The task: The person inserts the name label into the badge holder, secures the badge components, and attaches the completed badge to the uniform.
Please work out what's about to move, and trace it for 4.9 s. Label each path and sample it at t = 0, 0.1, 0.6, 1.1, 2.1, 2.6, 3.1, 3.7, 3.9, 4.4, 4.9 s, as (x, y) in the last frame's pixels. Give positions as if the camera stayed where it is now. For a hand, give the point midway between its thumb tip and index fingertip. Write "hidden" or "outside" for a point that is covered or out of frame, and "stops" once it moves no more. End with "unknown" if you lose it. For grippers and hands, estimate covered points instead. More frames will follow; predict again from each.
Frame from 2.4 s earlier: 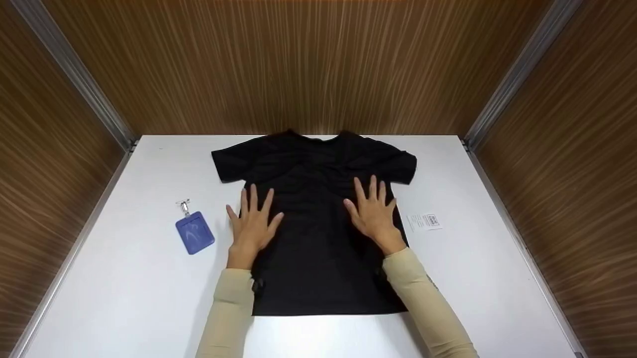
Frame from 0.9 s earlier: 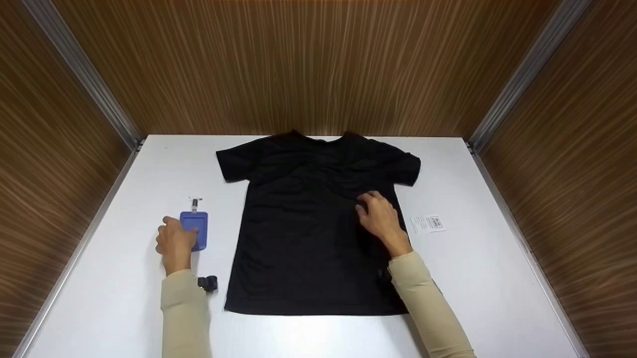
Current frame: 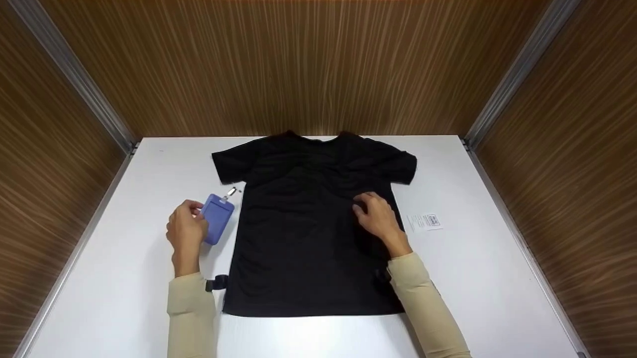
blue badge holder: (215, 220) (222, 218) (260, 216) (284, 215) (299, 223) (302, 225) (303, 227) (304, 229) (304, 228) (305, 225) (306, 220)
metal badge clip with clear strap: (231, 193) (240, 191) (283, 195) (311, 197) (329, 211) (331, 216) (330, 221) (330, 222) (329, 222) (330, 219) (331, 215)
left hand: (206, 210) (213, 207) (254, 201) (280, 200) (298, 207) (301, 209) (304, 210) stops
right hand: (359, 201) (359, 200) (355, 198) (354, 197) (348, 198) (340, 208) (337, 218) (338, 220) (337, 221) (337, 219) (339, 213)

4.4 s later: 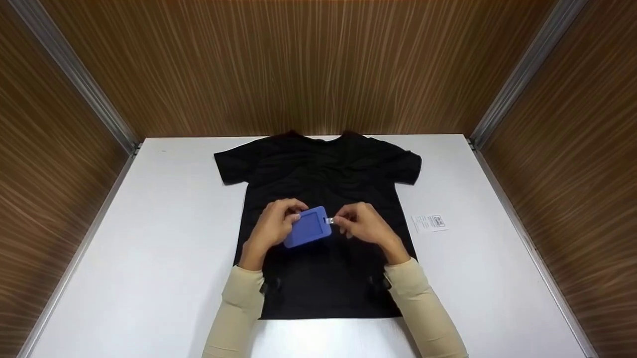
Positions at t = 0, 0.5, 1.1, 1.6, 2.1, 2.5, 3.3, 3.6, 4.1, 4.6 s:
blue badge holder: (308, 227) (309, 222) (311, 219) (313, 216) (314, 211) (317, 215) (320, 215) stops
left hand: (307, 210) (309, 209) (310, 212) (313, 217) (315, 216) (323, 212) (331, 215) (331, 215) (330, 209) (329, 209)

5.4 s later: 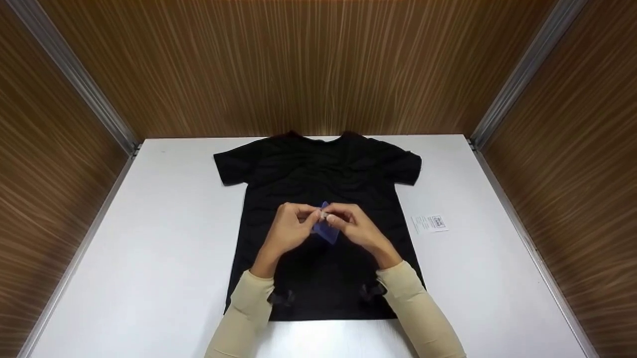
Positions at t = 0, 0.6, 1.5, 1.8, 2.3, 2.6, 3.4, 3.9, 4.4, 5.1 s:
blue badge holder: (325, 227) (324, 226) (322, 224) (322, 223) (319, 218) (318, 220) (321, 219) (320, 221) (320, 219) (315, 214)
metal badge clip with clear strap: (323, 215) (322, 215) (322, 213) (322, 213) (321, 209) (320, 211) (322, 209) (321, 211) (324, 209) (337, 207)
left hand: (328, 211) (328, 210) (323, 207) (322, 206) (318, 202) (318, 204) (321, 207) (329, 215) (329, 219) (323, 215)
right hand: (327, 215) (327, 215) (326, 215) (326, 215) (331, 211) (330, 210) (333, 208) (332, 210) (335, 208) (341, 205)

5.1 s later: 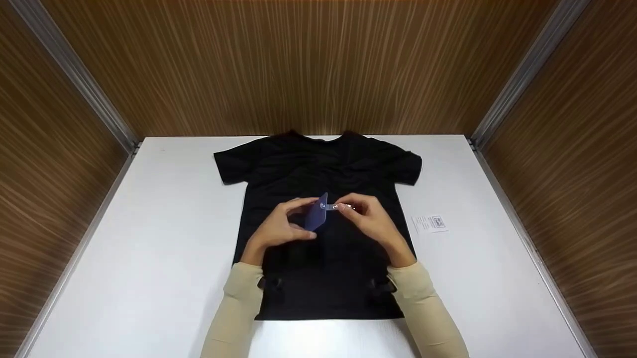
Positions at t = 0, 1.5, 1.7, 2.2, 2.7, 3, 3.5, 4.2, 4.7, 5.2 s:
metal badge clip with clear strap: (337, 207) (348, 203) (349, 203) (349, 205) (352, 206) (356, 207) (359, 211) stops
left hand: (323, 215) (313, 210) stops
right hand: (341, 205) (353, 200) (354, 200) (358, 201) (360, 203) (364, 205) (366, 207) stops

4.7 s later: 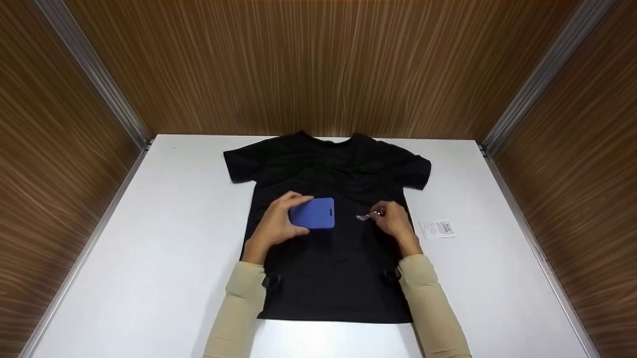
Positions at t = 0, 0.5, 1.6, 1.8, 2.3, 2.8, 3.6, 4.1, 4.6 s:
blue badge holder: (313, 214) (312, 213) (311, 213) (312, 214) (315, 217) (322, 221) (326, 222) stops
left hand: (316, 212) (316, 212) (316, 212) (316, 213) (320, 215) (327, 219) (330, 219) (331, 217) (325, 214)
right hand: (377, 211) (379, 211) (382, 207) (379, 207) (365, 203) (351, 205) (345, 212) stops

